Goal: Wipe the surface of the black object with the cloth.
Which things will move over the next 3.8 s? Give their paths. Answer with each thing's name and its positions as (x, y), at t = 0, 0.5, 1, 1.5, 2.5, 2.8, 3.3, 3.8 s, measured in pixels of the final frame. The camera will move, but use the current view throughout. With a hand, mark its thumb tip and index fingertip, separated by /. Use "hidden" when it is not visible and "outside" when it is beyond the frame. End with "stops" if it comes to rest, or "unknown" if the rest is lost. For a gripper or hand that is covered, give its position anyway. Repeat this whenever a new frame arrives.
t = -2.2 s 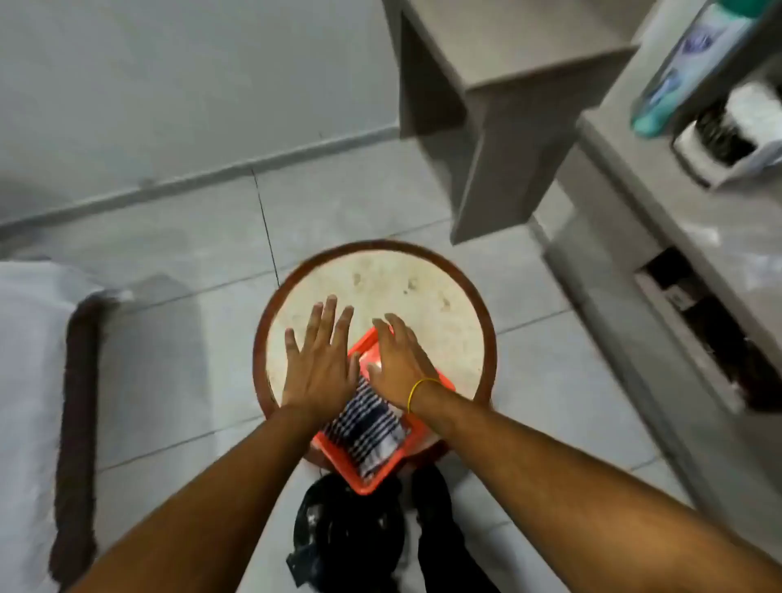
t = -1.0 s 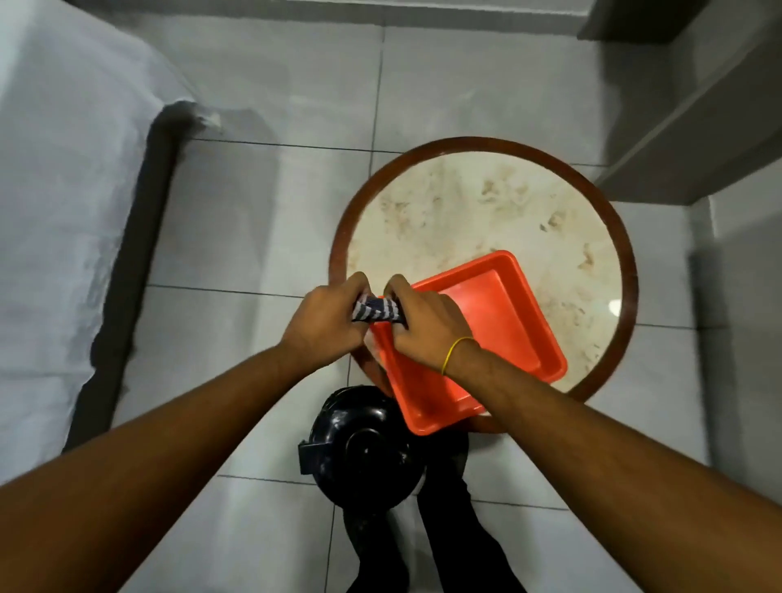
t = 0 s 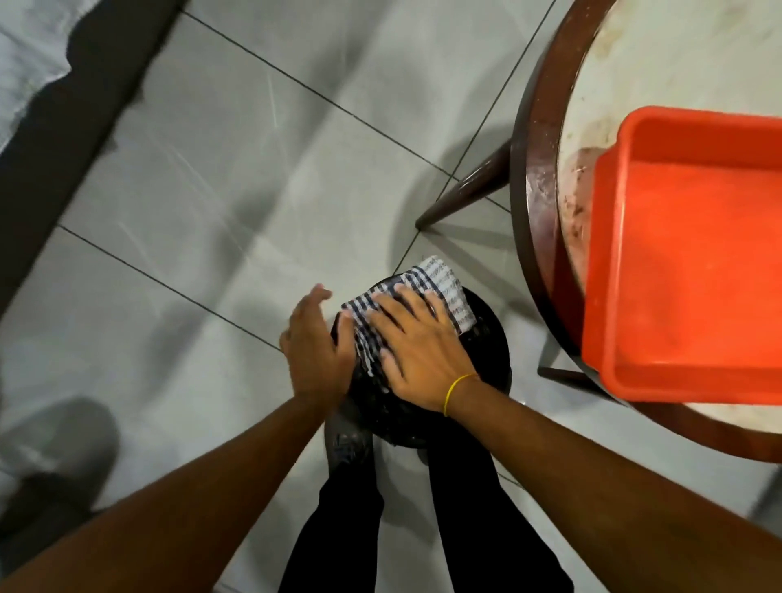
dark blue and white checkered cloth: (403, 318) (412, 317) (467, 385) (447, 405) (376, 375) (384, 364) (405, 412) (394, 400)
left hand: (347, 313)/(332, 295) (337, 288)/(353, 317) (332, 299)/(349, 330) (337, 299)/(352, 328) (363, 281)/(371, 314) (364, 285)/(375, 316) (361, 293)/(353, 325) (357, 292)/(355, 328)
right hand: (387, 354)/(376, 310) (381, 336)/(378, 299) (466, 377)/(491, 388) (433, 463)/(429, 399) (366, 392)/(342, 364) (366, 373)/(354, 333) (421, 446)/(379, 431) (394, 425)/(362, 393)

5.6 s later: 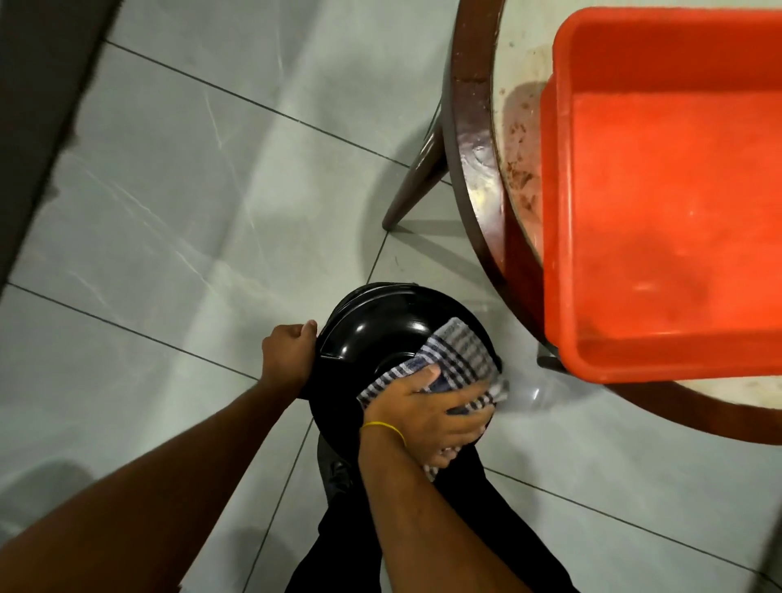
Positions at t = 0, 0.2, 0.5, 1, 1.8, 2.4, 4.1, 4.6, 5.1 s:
dark blue and white checkered cloth: hidden (436, 385) (428, 398) (433, 405) (367, 410) (373, 452) (465, 375) (432, 441) (416, 444)
left hand: (308, 322)/(304, 353) (309, 317)/(308, 356) (367, 323)/(362, 306) (445, 361)/(471, 318) (335, 320)/(330, 334) (371, 437)/(407, 388) (411, 430)/(397, 306) (410, 432)/(397, 307) (412, 398)/(407, 310)

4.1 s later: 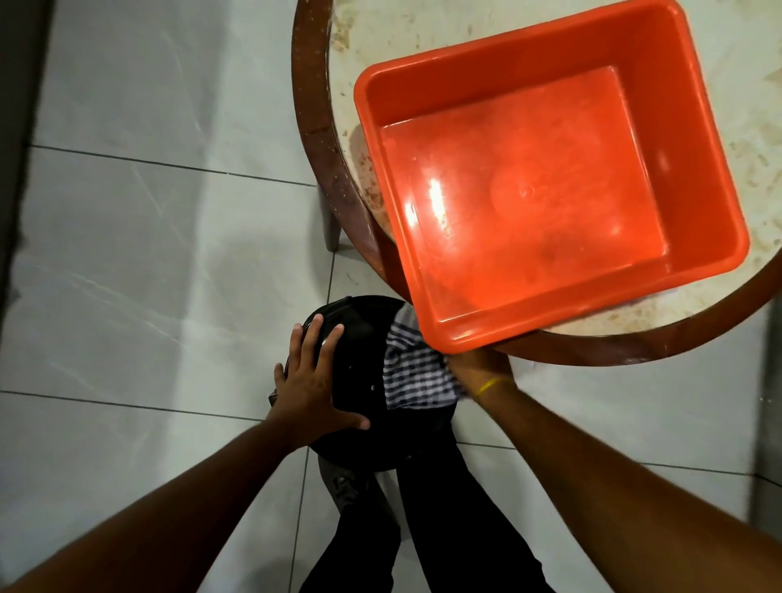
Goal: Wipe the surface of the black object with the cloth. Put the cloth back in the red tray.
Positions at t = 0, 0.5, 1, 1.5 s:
dark blue and white checkered cloth: (419, 367) (402, 433) (384, 440) (558, 421)
left hand: (373, 428)/(336, 323) (373, 430)/(337, 324) (366, 400)/(343, 324) (475, 397)/(478, 368)
right hand: (459, 340)/(460, 355) (419, 457)/(423, 448) (389, 493)/(394, 494) (588, 430)/(577, 374)

